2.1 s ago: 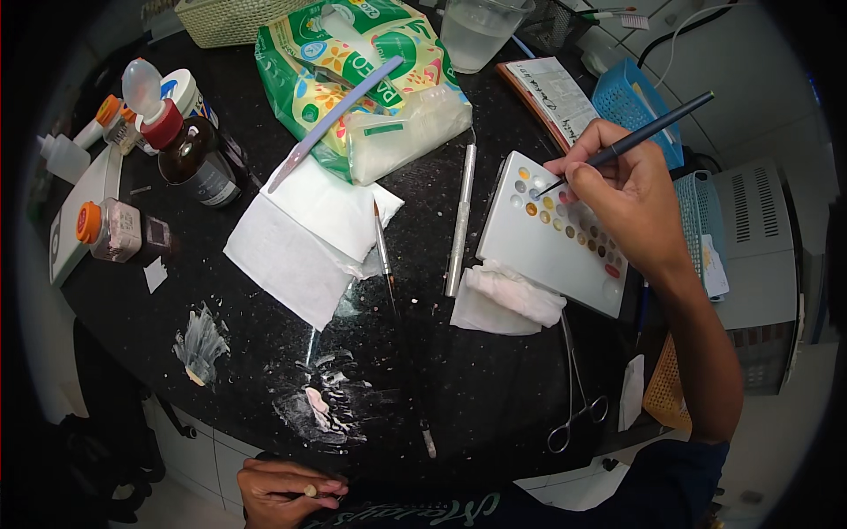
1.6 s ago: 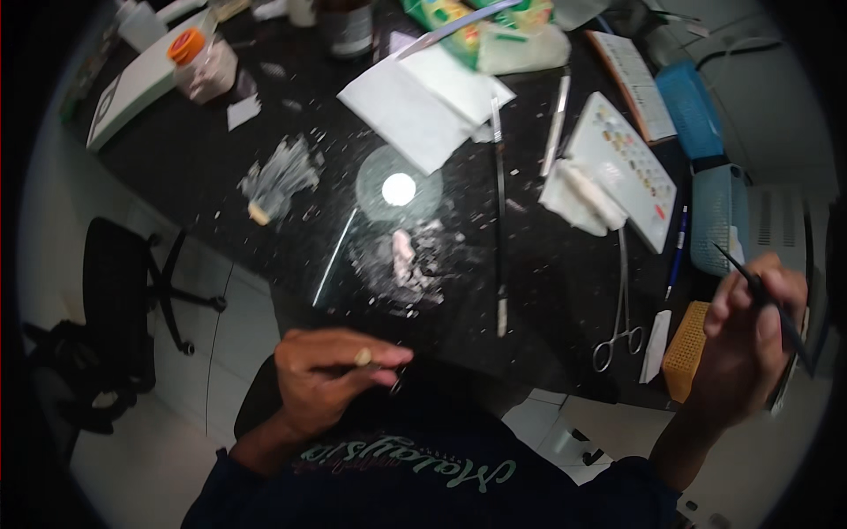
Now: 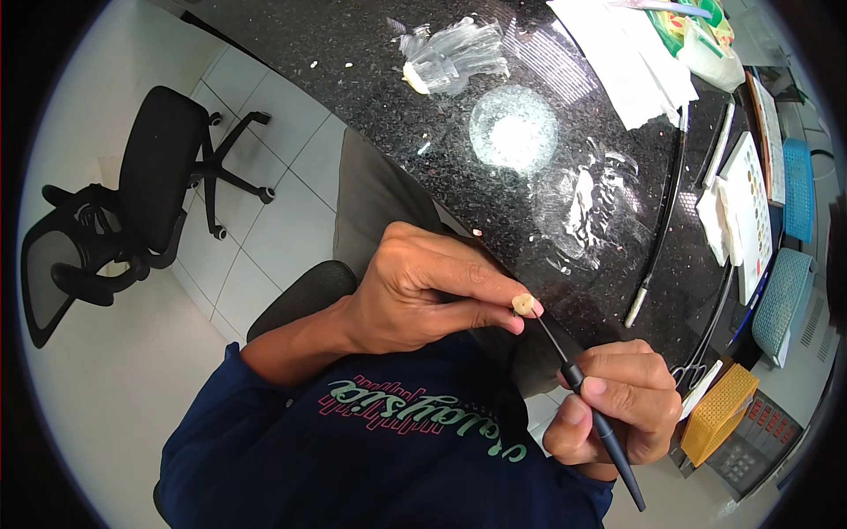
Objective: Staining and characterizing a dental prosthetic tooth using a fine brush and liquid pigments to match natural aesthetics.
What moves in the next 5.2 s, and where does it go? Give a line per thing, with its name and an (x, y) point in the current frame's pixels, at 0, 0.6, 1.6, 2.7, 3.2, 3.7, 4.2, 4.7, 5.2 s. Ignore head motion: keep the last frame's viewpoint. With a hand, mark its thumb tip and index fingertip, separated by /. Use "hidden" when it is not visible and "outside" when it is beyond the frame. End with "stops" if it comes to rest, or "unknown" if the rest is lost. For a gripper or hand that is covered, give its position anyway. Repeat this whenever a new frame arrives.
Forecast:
fine dark-handled staining brush: (596, 414) (600, 400) (582, 411) (579, 410) (579, 414) (577, 414) (574, 416) (581, 412) (574, 408)
metal forceps clamping a prosthetic tooth: (523, 305) (506, 302) hidden (495, 297) (502, 299) (503, 298) (506, 298) (508, 299) (514, 296)
right hand: (548, 385)/(591, 382) (547, 381)/(600, 371) (544, 392)/(582, 383) (556, 386)/(581, 381) (559, 391)/(579, 387) (559, 389)/(576, 388) (554, 392)/(575, 390) (565, 394)/(582, 386) (556, 394)/(572, 388)

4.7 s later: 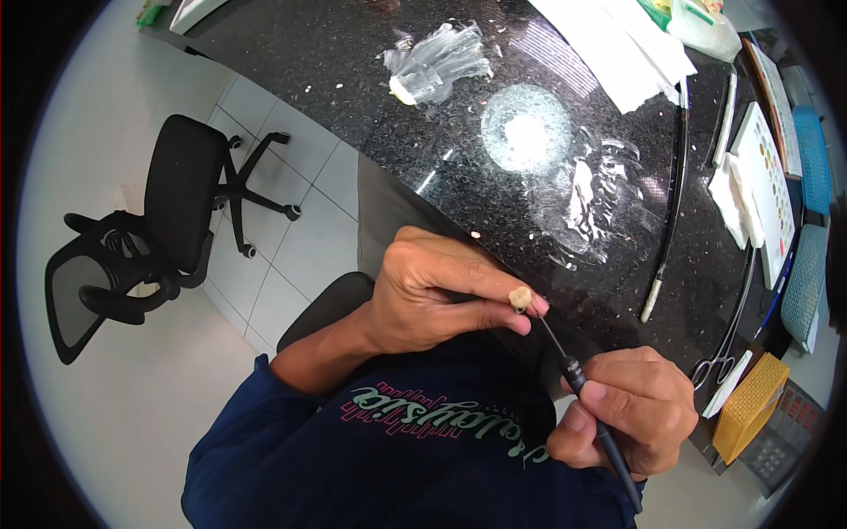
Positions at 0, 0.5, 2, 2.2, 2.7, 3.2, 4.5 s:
right hand: (580, 394)/(592, 385) (570, 394)/(582, 387) (561, 390)/(576, 387) stops

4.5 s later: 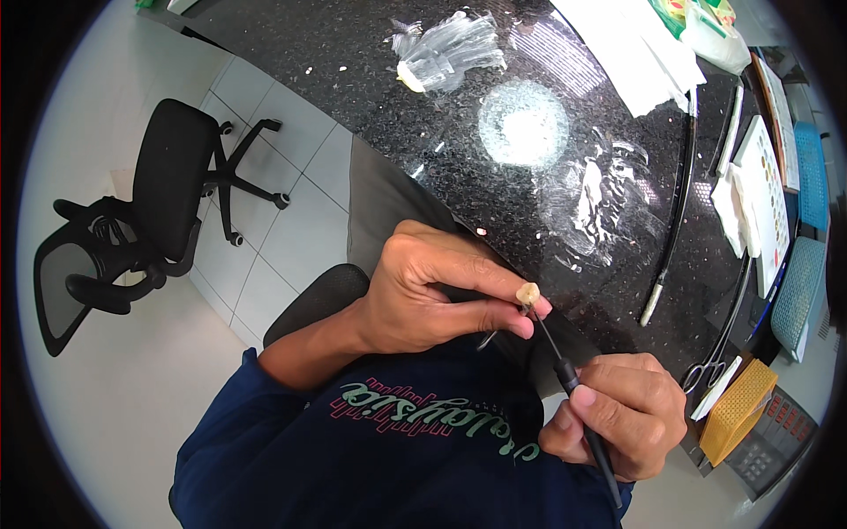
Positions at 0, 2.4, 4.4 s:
fine dark-handled staining brush: (582, 407) (822, 338) (692, 431)
metal forceps clamping a prosthetic tooth: (527, 295) (470, 340) (552, 294)
left hand: (525, 325)/(526, 303) (493, 343)/(502, 337) (508, 281)/(525, 271)
right hand: (561, 393)/(580, 392) (822, 314)/(826, 289) (685, 434)/(722, 406)

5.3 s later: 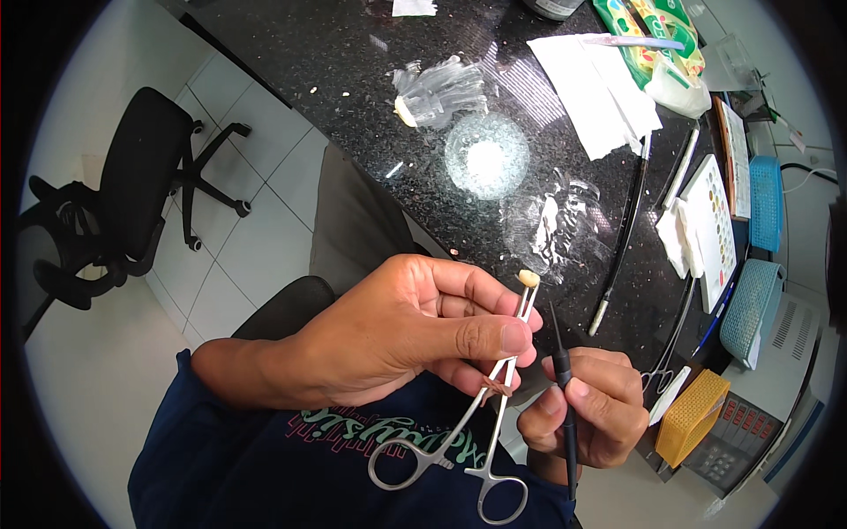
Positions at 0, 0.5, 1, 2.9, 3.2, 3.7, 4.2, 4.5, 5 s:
fine dark-handled staining brush: (566, 397) (567, 396) (567, 393) (767, 206) (764, 202) (765, 207) (724, 430) (583, 402) (569, 397)
metal forceps clamping a prosthetic tooth: (500, 370) (504, 370) (504, 368) (455, 385) (466, 378) (467, 379) (508, 362) stops
left hand: (516, 326)/(524, 318) (514, 339)/(522, 318) (512, 339)/(522, 320) (450, 370)/(470, 362) (453, 355)/(470, 351) (450, 353)/(466, 348) (508, 310)/(527, 327) (512, 311)/(534, 326) (517, 310)/(540, 327)
right hand: (546, 384)/(585, 380) (541, 383)/(579, 376) (542, 381)/(576, 375) (744, 193)/(740, 192) (740, 192)/(736, 190) (740, 197)/(736, 194) (727, 432)/(743, 396) (560, 388)/(598, 392) (541, 369)/(577, 376)

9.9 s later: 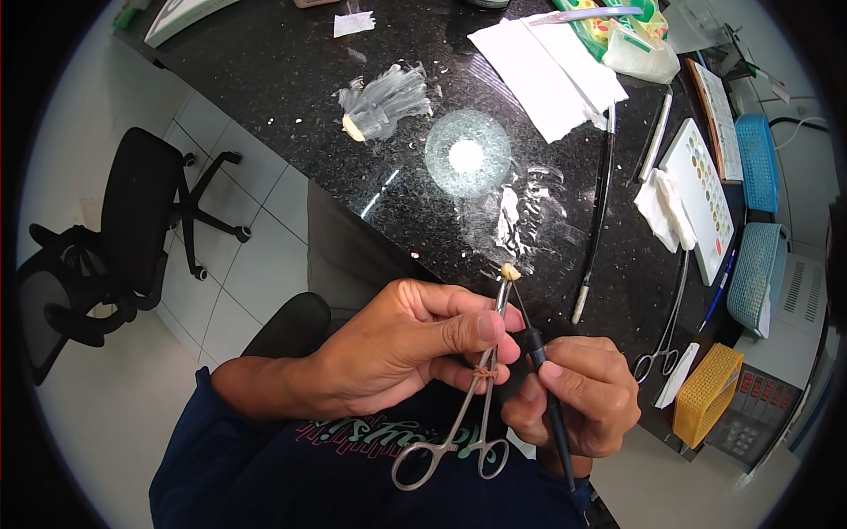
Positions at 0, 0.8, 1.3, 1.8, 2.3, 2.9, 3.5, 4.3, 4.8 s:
fine dark-handled staining brush: (547, 385) (553, 392) (573, 385) (552, 385) (557, 391) (547, 388) (702, 369) (675, 422) (743, 424)
metal forceps clamping a prosthetic tooth: (486, 365) (479, 362) (473, 359) (476, 360) (478, 361) (481, 363) (448, 350) (438, 329) (432, 313)
left hand: (484, 311)/(510, 320) (478, 311)/(510, 320) (474, 300)/(505, 315) (477, 302)/(506, 318) (476, 304)/(508, 319) (479, 306)/(506, 317) (448, 338)/(459, 325) (440, 312)/(439, 289) (439, 304)/(439, 294)
right hand: (513, 365)/(552, 364) (517, 375)/(558, 367) (541, 372)/(568, 369) (518, 365)/(553, 356) (523, 367)/(557, 362) (517, 368)/(551, 360) (699, 333)/(714, 326) (677, 399)/(684, 398) (750, 404)/(759, 388)

